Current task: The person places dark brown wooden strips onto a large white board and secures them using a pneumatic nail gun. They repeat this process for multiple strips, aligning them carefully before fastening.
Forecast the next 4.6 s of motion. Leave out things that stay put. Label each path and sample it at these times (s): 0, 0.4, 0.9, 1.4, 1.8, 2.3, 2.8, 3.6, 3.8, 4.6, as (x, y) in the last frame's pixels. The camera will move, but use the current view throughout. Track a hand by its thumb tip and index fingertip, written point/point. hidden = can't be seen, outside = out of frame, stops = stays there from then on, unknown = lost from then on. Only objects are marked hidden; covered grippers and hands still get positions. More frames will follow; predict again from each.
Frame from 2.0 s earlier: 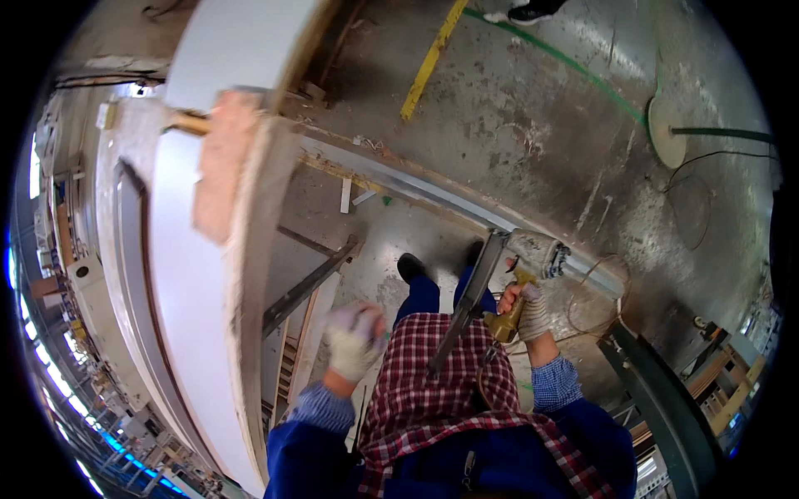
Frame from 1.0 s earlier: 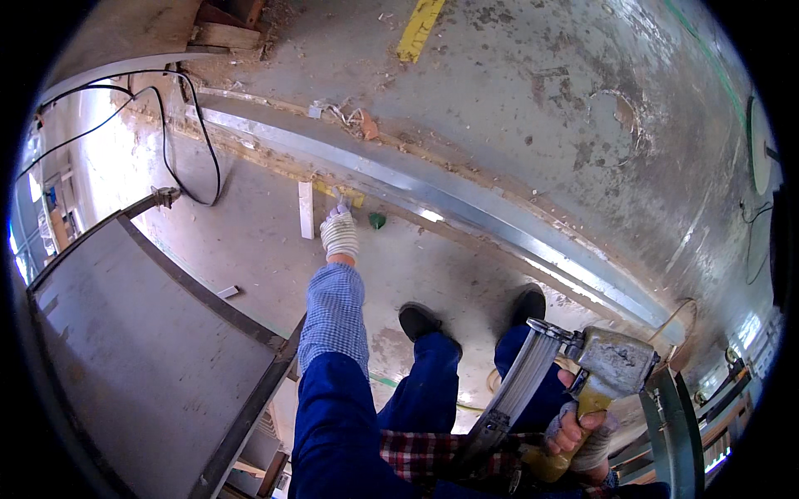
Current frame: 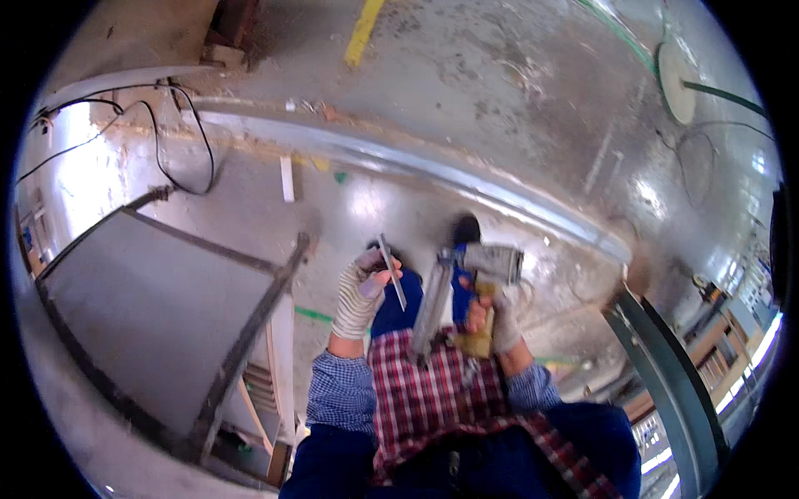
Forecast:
pneumatic nail gun: (481, 287) (599, 425) hidden hidden hidden hidden hidden hidden hidden hidden
silver strip of nails: (392, 272) outside hidden hidden hidden hidden hidden hidden hidden hidden
left hand: (386, 267)/(386, 249) (453, 487)/(444, 437) unknown
right hand: (491, 295)/(465, 283) (560, 447)/(546, 404) unknown

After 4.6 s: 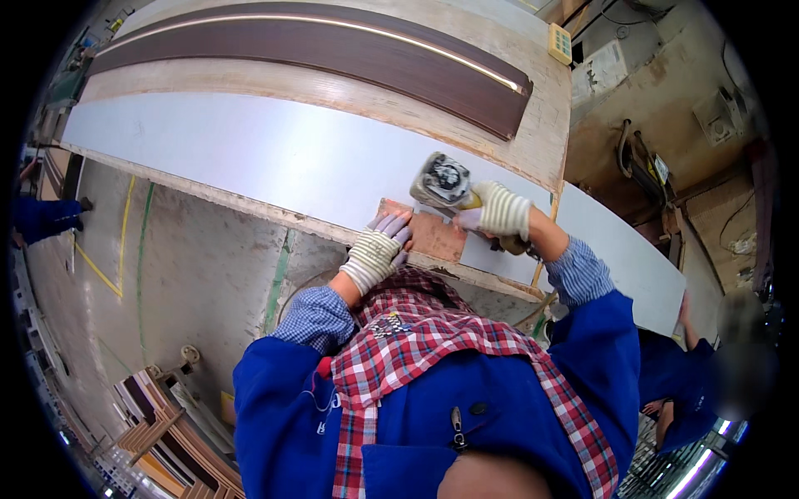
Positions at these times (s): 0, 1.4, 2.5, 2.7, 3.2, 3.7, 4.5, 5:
pneumatic nail gun: (452, 191) (567, 255) (534, 58) (525, 52) (540, 65) stops
small reddish wooden block: (428, 233) (521, 271) (527, 221) (524, 178) (539, 156) stops
long white board with dark brown reverse side: (281, 152) (281, 152) (281, 152) (281, 152) (281, 152) (336, 167) (368, 180) (357, 143)
left hand: (408, 244)/(408, 230) (482, 267)/(486, 254) (490, 212)/(490, 212) (487, 168)/(488, 168) (501, 168)/(502, 152) (377, 212)/(388, 190) (290, 167)/(307, 152) (241, 112)/(217, 86)
right hand: (463, 221)/(468, 215) (559, 278)/(557, 268) (528, 81)/(532, 60) (518, 75)/(519, 54) (544, 237)/(556, 230) (521, 258)/(538, 270) (543, 221)/(561, 230) (389, 163)/(423, 142)

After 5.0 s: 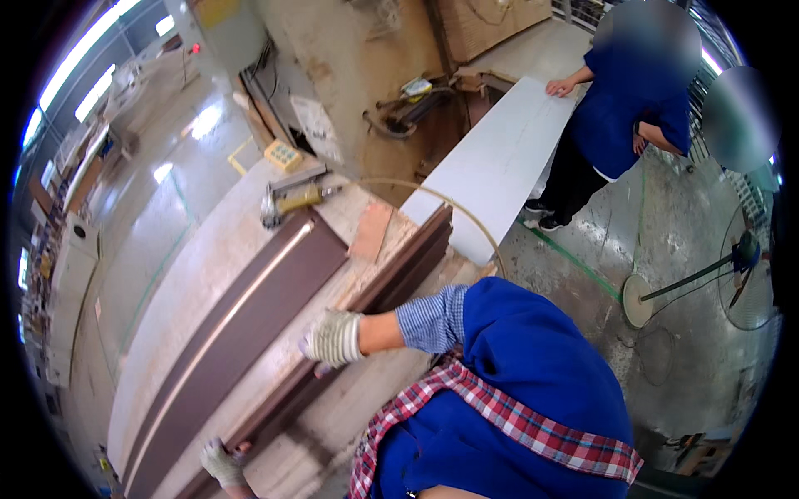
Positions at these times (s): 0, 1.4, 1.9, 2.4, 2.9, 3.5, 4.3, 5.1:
long white board with dark brown reverse side: (312, 368) (246, 466) (222, 456) hidden hidden hidden hidden hidden
left hand: (248, 442)/(219, 447) (343, 471)/(323, 474) outside outside unknown
right hand: (324, 375)/(318, 343) (355, 357)/(316, 324) (216, 460)/(185, 444) outside outside outside outside unknown

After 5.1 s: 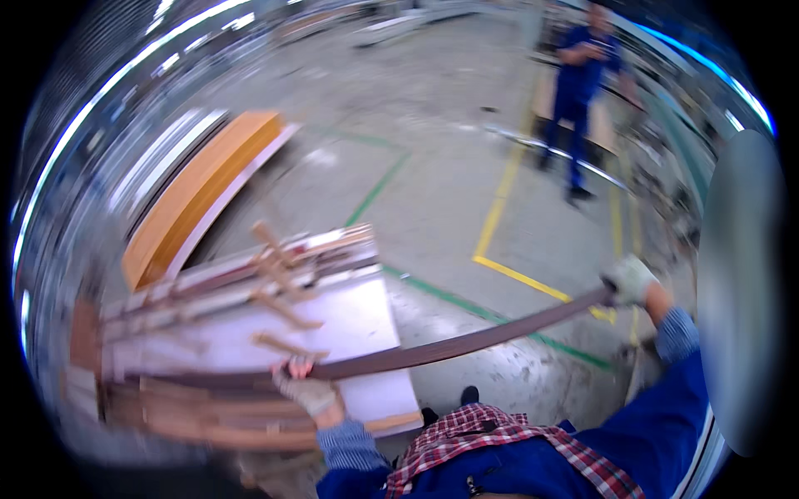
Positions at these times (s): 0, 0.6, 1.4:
long dark brown wooden strip: (393, 359) (585, 437) hidden
left hand: (271, 365)/(286, 370) outside/(569, 496) unknown
right hand: (609, 301)/(613, 287) (616, 426)/(627, 407) unknown

